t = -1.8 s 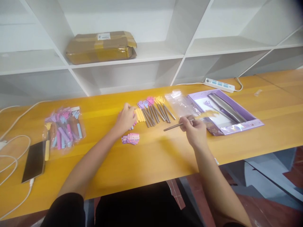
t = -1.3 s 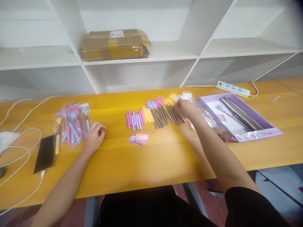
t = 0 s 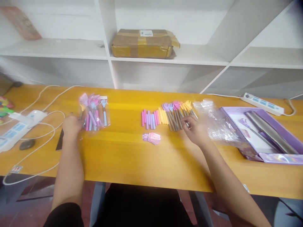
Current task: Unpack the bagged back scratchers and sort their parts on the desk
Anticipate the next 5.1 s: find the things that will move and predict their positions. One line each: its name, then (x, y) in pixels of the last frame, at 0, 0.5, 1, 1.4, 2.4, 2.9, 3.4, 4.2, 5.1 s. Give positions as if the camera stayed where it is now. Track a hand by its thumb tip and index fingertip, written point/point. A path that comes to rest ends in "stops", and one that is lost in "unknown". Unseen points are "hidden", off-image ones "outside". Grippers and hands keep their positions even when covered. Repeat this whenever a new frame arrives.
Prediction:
yellow claw with metal shaft: (82, 111) (129, 122) (145, 139) (152, 158) (151, 157) (151, 158) (152, 161) (177, 146) (179, 148)
yellow handle grip: (96, 140) (117, 155) (139, 167) (138, 183) (138, 183) (137, 182) (135, 184) (156, 162) (155, 160)
clear plastic bag: (81, 116) (125, 132) (144, 151) (148, 164) (149, 165) (149, 165) (149, 167) (239, 102) (215, 115)
pink paper label: hidden (133, 100) (147, 122) (159, 138) (157, 138) (160, 137) (154, 137) stops
left hand: (85, 118)/(77, 116) (130, 130)/(131, 128) (147, 137)/(149, 137) (154, 149)/(155, 140) (154, 150)/(154, 138) (155, 152)/(156, 143) (157, 154)/(155, 149) (158, 169)/(152, 173) (156, 162)/(147, 167)
right hand: (184, 122)/(181, 122) (171, 122)/(169, 118) (155, 134)/(155, 134) (156, 136)/(156, 133) (164, 131)/(163, 132) (165, 131)/(164, 133) (167, 130)/(160, 130) (269, 82)/(257, 87) unknown

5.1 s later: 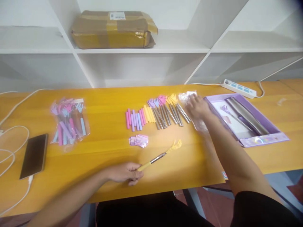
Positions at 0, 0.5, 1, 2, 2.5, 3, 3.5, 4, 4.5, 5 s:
yellow claw with metal shaft: (167, 152) (165, 153) (159, 144) (198, 180) (191, 132) (187, 107) (179, 107) (175, 107) (173, 108) (184, 116)
yellow handle grip: (143, 167) (143, 167) (143, 158) (154, 172) (132, 156) (131, 152) (131, 151) (132, 152) (133, 153) (124, 131)
clear plastic bag: (199, 110) (195, 111) (199, 117) (199, 117) (199, 117) hidden hidden hidden hidden hidden
left hand: (144, 174)/(135, 179) (143, 175)/(135, 178) (141, 163)/(138, 171) (149, 180)/(142, 180) (129, 163)/(125, 169) (128, 158)/(123, 164) (128, 157)/(124, 163) (129, 158)/(124, 164) (130, 159)/(124, 164) (124, 138)/(124, 134)

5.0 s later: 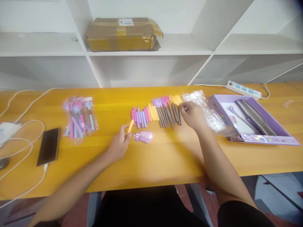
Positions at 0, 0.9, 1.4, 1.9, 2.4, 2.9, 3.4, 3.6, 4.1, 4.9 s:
yellow handle grip: (130, 127) (158, 108) (154, 110) (157, 113) stops
purple claw with metal shaft: hidden hidden hidden (68, 114) (63, 112) (64, 114) (77, 110) (127, 129) (140, 151) (140, 150)
purple handle grip: hidden hidden hidden hidden (63, 126) (69, 130) (76, 136) (115, 158) (125, 174) (123, 174)
clear plastic bag: hidden hidden hidden hidden (64, 119) (64, 121) (76, 124) (119, 145) (131, 163) (129, 163)
pink paper label: hidden hidden hidden hidden (59, 97) (62, 102) (77, 90) (135, 111) (151, 133) (148, 135)
left hand: (130, 132)/(130, 129) (121, 133)/(120, 128) (97, 124)/(97, 119) (70, 121)/(64, 120) (70, 123)/(61, 123) (63, 125)/(61, 128) (74, 123)/(72, 120) (119, 140)/(120, 133) (148, 142)/(148, 138) (148, 148)/(148, 138)
right hand: (183, 107)/(180, 108) (158, 108)/(157, 106) (155, 110)/(154, 106) (166, 118)/(164, 120) (166, 121)/(162, 122) (167, 121)/(163, 122) (163, 121)/(160, 120) (155, 127)/(153, 118) (147, 135)/(148, 127) (153, 133)/(154, 135)

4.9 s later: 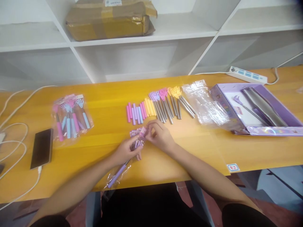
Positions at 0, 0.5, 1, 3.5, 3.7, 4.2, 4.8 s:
purple claw with metal shaft: (135, 149) (131, 149) (132, 148) (175, 137) (174, 138) (169, 130) (169, 144)
purple handle grip: (117, 176) (115, 174) (114, 175) (148, 150) (148, 150) (146, 147) (148, 155)
clear plastic bag: (123, 164) (122, 163) (121, 165) (200, 105) (200, 105) (206, 105) (206, 105)
pink paper label: (143, 132) (145, 132) (158, 118) (143, 133) stops
left hand: (143, 147)/(144, 135) (142, 146)/(144, 134) (140, 146)/(143, 137) (143, 153)/(139, 163) (143, 153)/(138, 163) (141, 152)/(136, 160) (147, 155)/(141, 162)
right hand: (148, 130)/(149, 132) (154, 125)/(149, 129) (159, 117)/(158, 120) (191, 93)/(193, 89) (193, 93)/(194, 88) (190, 105)/(184, 101) (155, 149)/(150, 153)

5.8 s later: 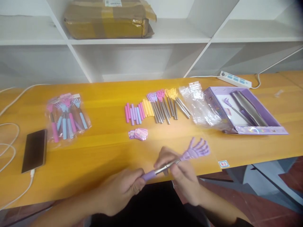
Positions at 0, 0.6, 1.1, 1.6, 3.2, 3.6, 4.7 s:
purple claw with metal shaft: (183, 158) (165, 146) (167, 210) (197, 200) (154, 102) (151, 96) (151, 96)
purple handle grip: (148, 176) (145, 163) (139, 186) (98, 156) (111, 131) (132, 132) (134, 114)
left hand: (144, 178)/(138, 189) (143, 166)/(140, 175) (143, 176)/(135, 185) (105, 148)/(97, 161) (113, 132)/(116, 134) (131, 123)/(133, 129) (131, 126)/(123, 111)
right hand: (180, 162)/(165, 165) (161, 154)/(154, 157) (135, 216)/(162, 205) (200, 206)/(202, 215) (156, 103)/(158, 104) (128, 146)/(128, 122) (135, 125)/(130, 104)

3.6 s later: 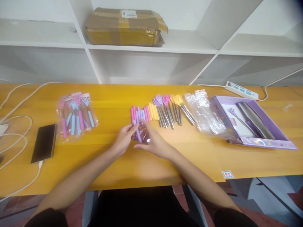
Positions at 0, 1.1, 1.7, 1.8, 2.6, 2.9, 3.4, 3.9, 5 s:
purple handle grip: (138, 133) (140, 116) (140, 118) stops
pink handle grip: (148, 113) hidden (147, 114) (147, 114) (131, 115) (127, 114) stops
left hand: (138, 124)/(139, 130) (136, 128)/(130, 112) (136, 129)/(132, 112) (136, 129)/(132, 113) (136, 132)/(131, 114) (136, 127)/(132, 111) (127, 118)/(128, 113) (129, 121)/(129, 114) (125, 119)/(125, 110)
right hand: (134, 146)/(135, 123) (140, 127)/(137, 107) (148, 125)/(142, 107) (148, 125)/(141, 107) (135, 124)/(129, 103) (150, 125)/(142, 107) (148, 125)/(140, 109) (147, 121)/(140, 102) (144, 124)/(145, 126)

